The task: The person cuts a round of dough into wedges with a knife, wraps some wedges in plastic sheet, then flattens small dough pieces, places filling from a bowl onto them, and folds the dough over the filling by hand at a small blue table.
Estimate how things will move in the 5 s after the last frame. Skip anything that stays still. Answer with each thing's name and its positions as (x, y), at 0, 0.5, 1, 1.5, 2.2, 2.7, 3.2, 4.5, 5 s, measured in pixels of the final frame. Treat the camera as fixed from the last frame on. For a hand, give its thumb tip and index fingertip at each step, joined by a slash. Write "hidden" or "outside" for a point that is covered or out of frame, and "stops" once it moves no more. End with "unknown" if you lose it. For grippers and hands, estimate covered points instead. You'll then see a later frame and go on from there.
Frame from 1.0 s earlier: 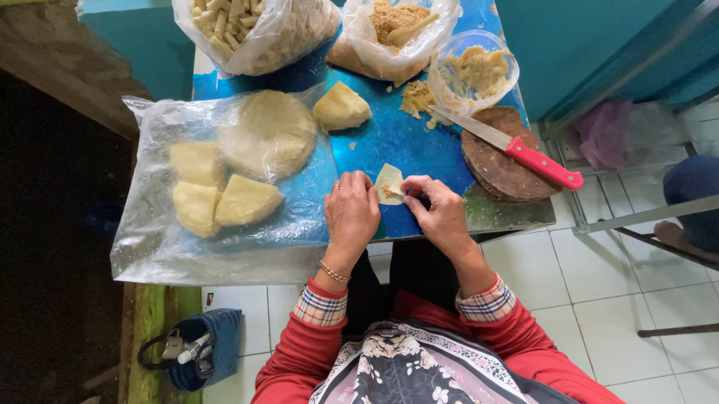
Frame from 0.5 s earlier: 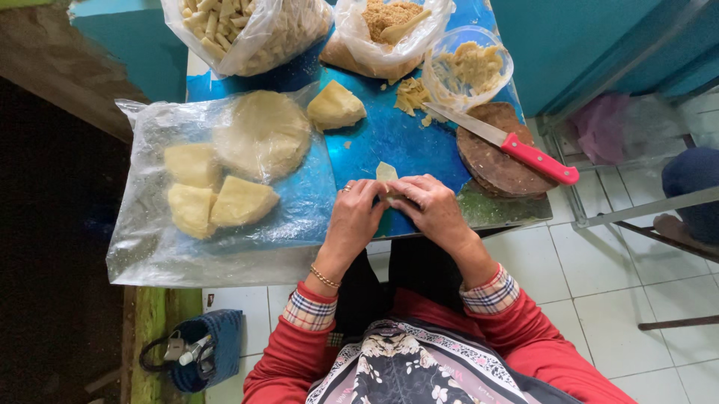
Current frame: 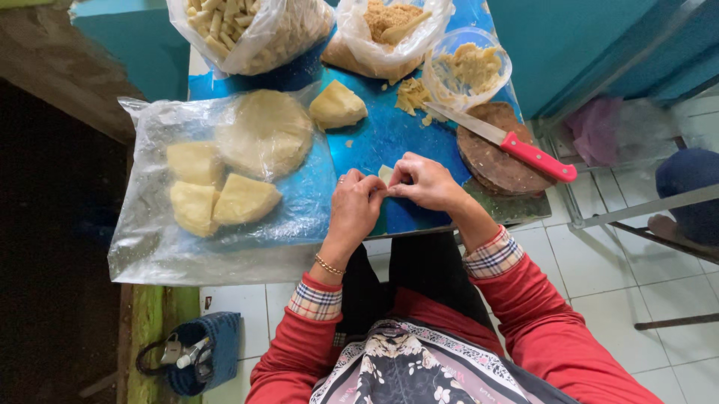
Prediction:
left hand: (383, 188)/(380, 189) (383, 193)/(381, 190) (387, 192)/(381, 194) (386, 193)/(385, 194) (380, 182)/(381, 175) (369, 176)/(374, 165) (368, 175)/(374, 168) (364, 172)/(369, 165) (355, 170)/(362, 165)
right hand: (390, 192)/(396, 186) (389, 195)/(392, 190) (395, 196)/(395, 188) (396, 194)/(396, 187) (390, 210)/(393, 177) (392, 175)/(389, 164) unknown

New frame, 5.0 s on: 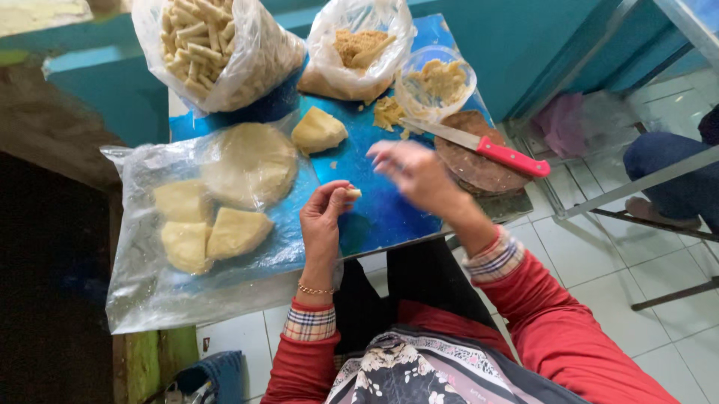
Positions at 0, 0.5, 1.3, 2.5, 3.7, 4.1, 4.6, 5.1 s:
thin triangular dough wrapper: hidden hidden hidden hidden (365, 115) (381, 194) (383, 203) (383, 203)
left hand: (342, 189)/(348, 183) (347, 189)/(348, 186) (342, 190)/(345, 186) (334, 193)/(332, 180) (326, 163)/(319, 138) (366, 224)/(370, 204) (367, 231)/(371, 216) (362, 231)/(362, 223)
right hand: (388, 165)/(383, 150) (451, 112)/(436, 104) (381, 196)/(353, 185) unknown

